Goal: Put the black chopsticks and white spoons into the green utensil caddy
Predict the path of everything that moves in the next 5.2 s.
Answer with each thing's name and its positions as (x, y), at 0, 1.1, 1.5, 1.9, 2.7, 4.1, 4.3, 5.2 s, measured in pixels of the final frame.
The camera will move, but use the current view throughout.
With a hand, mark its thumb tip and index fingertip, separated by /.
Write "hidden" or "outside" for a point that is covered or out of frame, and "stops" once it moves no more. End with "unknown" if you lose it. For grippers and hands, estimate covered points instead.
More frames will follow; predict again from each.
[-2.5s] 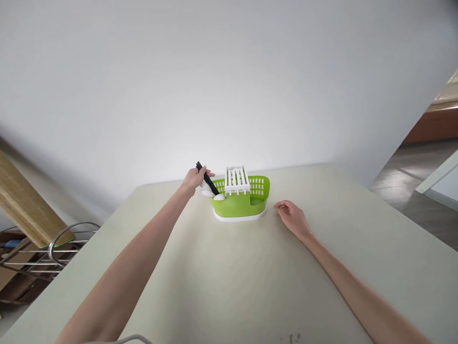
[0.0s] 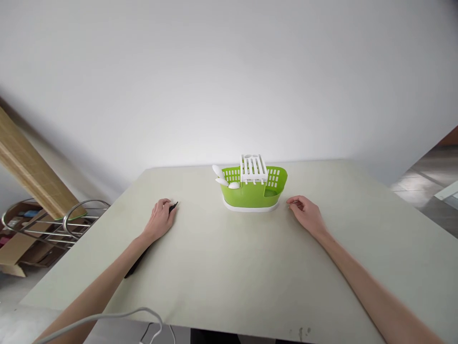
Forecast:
white spoon: (234, 186) (234, 186) (234, 186) (234, 186) (236, 186) (228, 166) (230, 167) (231, 161)
left hand: (178, 209)/(176, 209) (238, 198)/(230, 165) (244, 196)/(236, 161) (243, 199)/(237, 167) (243, 190)/(239, 185) (236, 165)/(226, 161) (238, 166)/(229, 165) (230, 147)/(224, 151)

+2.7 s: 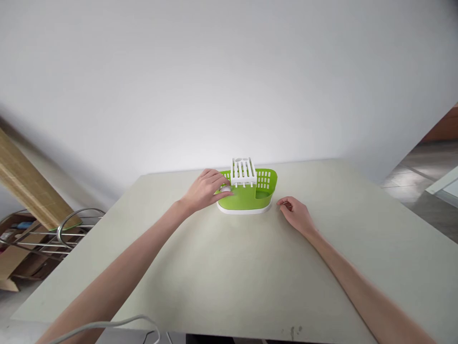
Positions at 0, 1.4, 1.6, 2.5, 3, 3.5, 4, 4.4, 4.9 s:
white spoon: (226, 190) (220, 171) (221, 172) (220, 166) (175, 156) (169, 228) (176, 240) (183, 239) (186, 236)
white spoon: hidden hidden hidden (217, 168) (170, 158) (163, 231) (164, 242) (168, 242) (167, 240)
left hand: (233, 194)/(229, 189) (227, 170)/(218, 166) (228, 170)/(221, 170) (220, 152)/(214, 157) (152, 134)/(155, 149) (175, 206)/(169, 215) (186, 223)/(171, 224) (194, 224)/(180, 224) (196, 220)/(186, 222)

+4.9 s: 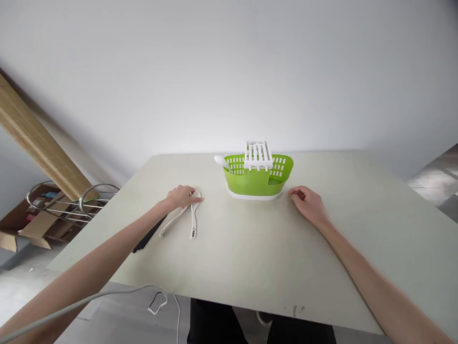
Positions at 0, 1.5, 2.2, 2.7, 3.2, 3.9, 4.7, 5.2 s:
green utensil caddy: (257, 175) (257, 175) (257, 175) (257, 175) (257, 175) (257, 173) (198, 162) (188, 164)
white spoon: (227, 166) (175, 144) (172, 204) (171, 214) stops
left hand: (204, 200)/(194, 201) (172, 131)/(165, 123) (184, 193)/(184, 188) (191, 196)/(188, 192) (192, 179)/(185, 173) (271, 170)/(268, 152) (202, 154)/(195, 141) (197, 157)/(191, 139)

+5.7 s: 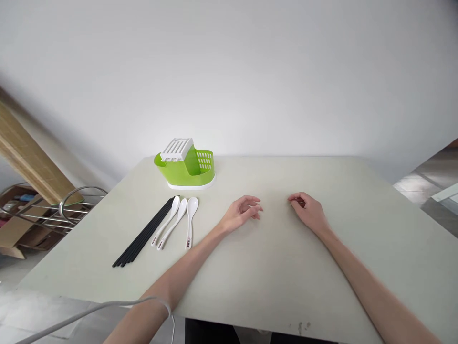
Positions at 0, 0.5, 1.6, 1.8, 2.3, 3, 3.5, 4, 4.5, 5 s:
left hand: (261, 208)/(261, 204) (259, 208)/(253, 217) (256, 203)/(252, 211) (256, 204)/(252, 212) (254, 203)/(250, 212) (253, 207)/(250, 214) (259, 208)/(255, 216) (202, 162)/(201, 157) (169, 158)/(167, 151) (170, 158)/(170, 149)

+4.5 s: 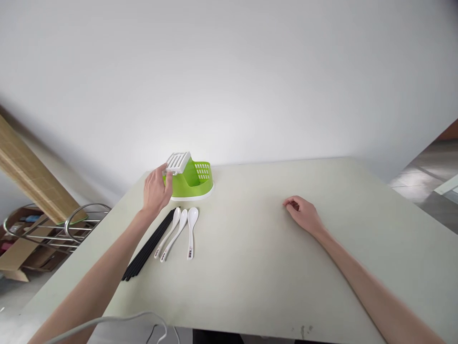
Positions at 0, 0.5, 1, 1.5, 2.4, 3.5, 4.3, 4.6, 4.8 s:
bunch of black chopsticks: (149, 246) (149, 246) (149, 246) (149, 246) (139, 216) (244, 233) stops
white spoon: (176, 234) (176, 234) (176, 234) (176, 234) (176, 234) (176, 234) (176, 234) (180, 227) (180, 225)
white spoon: (169, 232) (169, 232) (169, 232) (169, 232) (169, 232) (169, 232) (169, 232) (176, 225) (176, 225)
left hand: (170, 173)/(168, 166) (170, 173)/(170, 164) (161, 221)/(156, 213) (157, 241)/(151, 241) (141, 220)/(137, 224) (244, 228)/(234, 220) (199, 233)/(180, 216) (184, 239)/(177, 228) (177, 236)/(178, 231)

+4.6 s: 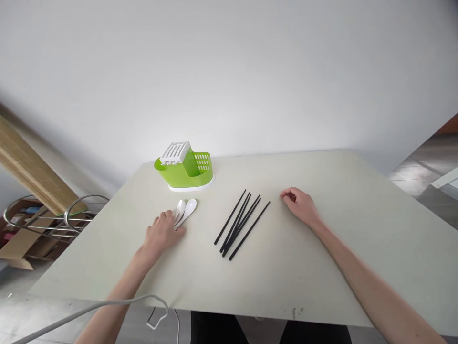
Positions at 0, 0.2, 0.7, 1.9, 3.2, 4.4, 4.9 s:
green utensil caddy: (184, 169) (184, 169) (184, 169) (184, 169) (250, 165) (260, 170) (260, 170)
white spoon: (183, 218) (182, 216) (247, 212) (286, 233) stops
white spoon: (177, 217) (177, 215) (243, 212) (272, 232) stops
white spoon: (172, 215) (173, 215) (240, 210) (261, 227) stops
left hand: (180, 228)/(174, 218) (174, 226)/(175, 221) (235, 222)/(235, 219) (281, 211)/(268, 195) (258, 156)/(252, 145) (208, 189)/(203, 202) (212, 192)/(210, 204)
right hand: (286, 198)/(282, 198) (286, 197)/(281, 197) (296, 191)/(291, 189) (312, 188)/(307, 188) (304, 192)/(300, 190) (299, 192)/(294, 192) (296, 192)/(290, 192)

